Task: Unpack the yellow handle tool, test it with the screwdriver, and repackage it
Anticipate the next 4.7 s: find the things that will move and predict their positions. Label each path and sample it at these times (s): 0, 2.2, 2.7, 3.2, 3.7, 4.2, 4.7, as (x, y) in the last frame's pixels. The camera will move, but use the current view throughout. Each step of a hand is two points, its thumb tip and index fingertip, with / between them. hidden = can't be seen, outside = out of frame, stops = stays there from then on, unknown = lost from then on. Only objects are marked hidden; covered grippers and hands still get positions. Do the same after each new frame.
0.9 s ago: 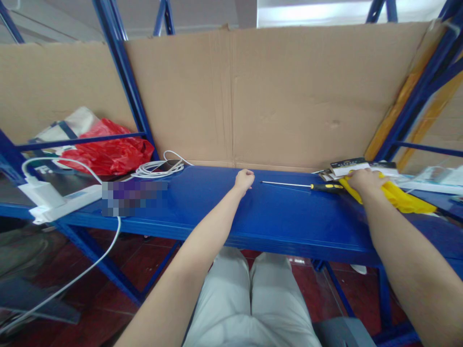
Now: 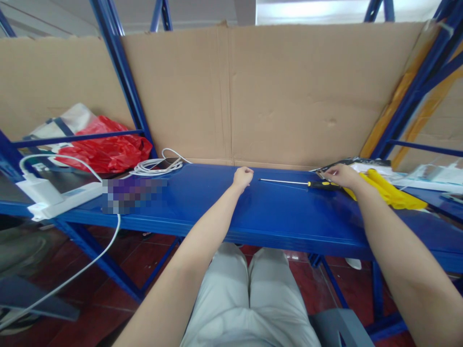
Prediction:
black and yellow screwdriver: (310, 183) (336, 191) stops
yellow handle tool: hidden hidden hidden (352, 179) (351, 170) (291, 161) (281, 177)
black and white packaging card: (340, 166) (340, 166) (340, 166) (340, 169) (338, 165) (283, 159) (270, 163)
left hand: (250, 174)/(254, 173) (255, 179)/(262, 179) (256, 179)/(262, 179) (255, 179)/(262, 179) (257, 179)/(262, 177) (280, 187)/(279, 172) (268, 174)/(266, 156)
right hand: (323, 175)/(323, 178) (350, 169)/(356, 169) (349, 173)/(361, 173) (347, 177)/(352, 176) (343, 169)/(351, 165) (291, 163)/(293, 155) (274, 173)/(281, 158)

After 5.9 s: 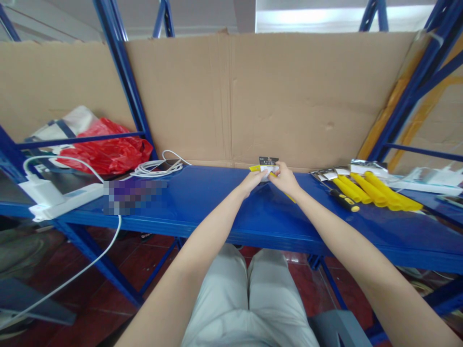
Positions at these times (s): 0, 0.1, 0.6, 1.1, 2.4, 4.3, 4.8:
yellow handle tool: (276, 181) (275, 182) (261, 177) (235, 174) (244, 180) (248, 183) (248, 187)
black and white packaging card: (268, 167) (266, 168) (260, 175) (261, 177) (293, 174) stops
left hand: (268, 169)/(272, 170) (267, 168)/(270, 170) (252, 161)/(258, 164) (228, 164)/(235, 166) (242, 173)/(243, 170) (250, 171)/(253, 170) (253, 175)/(255, 173)
right hand: (269, 176)/(272, 163) (269, 176)/(269, 166) (269, 174)/(269, 175) (269, 169)/(273, 174) (298, 180)/(299, 171) (313, 182)/(314, 183) unknown

